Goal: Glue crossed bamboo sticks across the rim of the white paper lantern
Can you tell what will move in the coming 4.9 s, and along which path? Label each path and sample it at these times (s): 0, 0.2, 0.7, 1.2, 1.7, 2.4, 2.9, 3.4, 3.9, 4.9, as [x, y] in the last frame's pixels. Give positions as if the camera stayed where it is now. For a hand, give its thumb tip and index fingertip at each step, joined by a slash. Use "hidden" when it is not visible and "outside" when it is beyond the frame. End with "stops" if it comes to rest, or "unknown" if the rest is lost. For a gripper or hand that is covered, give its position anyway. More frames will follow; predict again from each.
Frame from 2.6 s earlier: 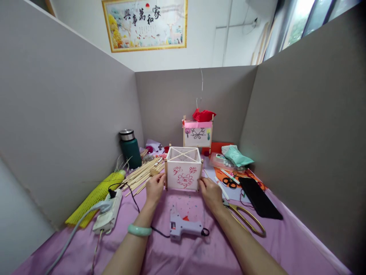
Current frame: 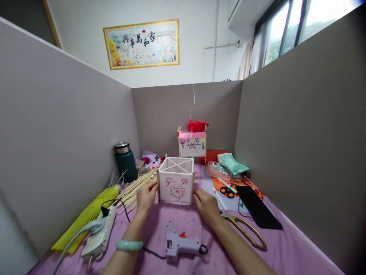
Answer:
long translucent glue sticks: hidden hidden hidden [266, 225] [266, 225] hidden hidden [236, 204] [242, 184] [236, 176]
left hand: [157, 185]/[159, 182] [155, 184]/[157, 182] [161, 189]/[162, 186] [167, 191]/[166, 189] [172, 195]/[173, 193] [171, 218]/[173, 216] [163, 228]/[165, 226] [161, 229]/[163, 226] stops
right hand: [195, 194]/[192, 195] [192, 195]/[190, 196] [200, 192]/[196, 192] [200, 192]/[198, 184] [233, 194]/[234, 192] [226, 201]/[229, 200] [225, 199]/[228, 199] [223, 196]/[227, 196] [228, 167]/[228, 173] [234, 186]/[233, 188]

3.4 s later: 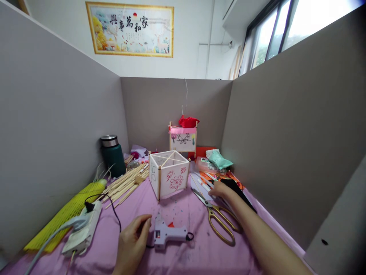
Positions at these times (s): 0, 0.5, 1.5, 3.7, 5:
long translucent glue sticks: [220, 195] [227, 177] [222, 169] [273, 217] hidden
left hand: [150, 221]/[152, 218] [150, 222]/[152, 218] [151, 223]/[151, 219] [164, 227]/[166, 228] [164, 229]/[167, 230]
right hand: [210, 188]/[213, 188] [215, 161]/[215, 167] [220, 178]/[219, 181] [257, 202]/[252, 203] [235, 188]/[239, 187]

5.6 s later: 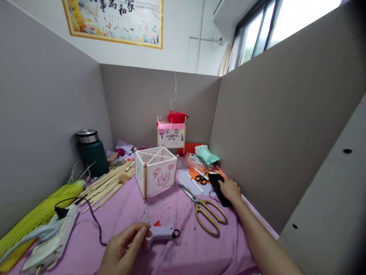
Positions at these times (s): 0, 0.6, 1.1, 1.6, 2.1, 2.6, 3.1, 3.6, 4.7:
lavender hot glue gun: [154, 232] [154, 232] [154, 232] [154, 232] [153, 234] [143, 216] [142, 194] [148, 197] [108, 174]
left hand: [147, 231]/[151, 234] [139, 219]/[143, 219] [130, 221]/[133, 219] [127, 222]/[130, 220] [124, 228]/[128, 225] [120, 239]/[125, 233] [122, 242]/[125, 233] [130, 245]/[136, 230] [116, 180]/[108, 184]
right hand: [219, 181]/[225, 181] [194, 187]/[194, 189] [187, 182]/[191, 182] [202, 182]/[203, 184] [162, 245]/[164, 228] [144, 228]/[144, 235] [148, 202]/[133, 212] [145, 216]/[133, 217] [150, 225]/[148, 232]

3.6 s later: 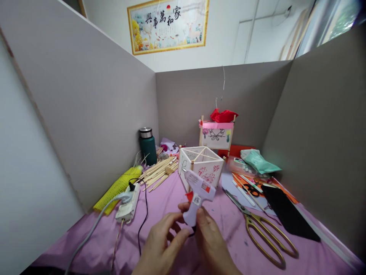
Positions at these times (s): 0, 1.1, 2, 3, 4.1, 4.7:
white paper lantern with red flower drawing: [201, 167] [201, 167] [201, 170] [200, 170] [206, 173] [207, 173]
lavender hot glue gun: [198, 192] [159, 164] [159, 168] stops
large gold-handled scissors: [252, 219] [252, 219] [258, 224] [260, 214] stops
left hand: [187, 230]/[189, 219] [164, 170]/[159, 172] [190, 180]/[188, 182] [188, 192]/[187, 194] [185, 193]/[185, 194] [184, 194]/[185, 194]
right hand: [199, 209]/[186, 207] [198, 219]/[196, 225] [267, 237]/[263, 232] [220, 182]/[217, 176] [223, 198]/[221, 195] [223, 198]/[221, 198]

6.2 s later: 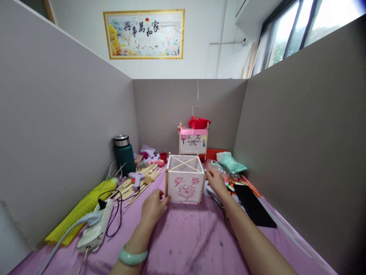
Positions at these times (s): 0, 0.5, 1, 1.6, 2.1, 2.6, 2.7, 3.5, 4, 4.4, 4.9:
left hand: [167, 197]/[164, 196] [166, 173]/[167, 167] [165, 173]/[168, 170] [164, 177]/[163, 172] [166, 196]/[168, 200] [165, 198]/[167, 201] [165, 198]/[167, 200] [167, 197]/[166, 202] [166, 201]/[165, 203] [166, 202]/[165, 204] [165, 204]/[165, 204]
right hand: [205, 172]/[203, 174] [197, 153]/[197, 155] [198, 154]/[198, 155] [198, 160]/[197, 161] unknown

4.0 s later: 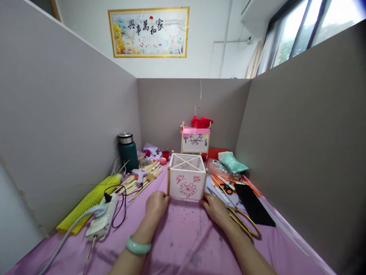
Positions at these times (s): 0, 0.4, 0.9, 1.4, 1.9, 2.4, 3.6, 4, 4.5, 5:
left hand: [168, 196]/[167, 198] [168, 197]/[167, 199] [167, 199]/[167, 199] [167, 199]/[167, 199] [166, 198]/[167, 198] [168, 193]/[168, 195] [169, 188]/[168, 189] stops

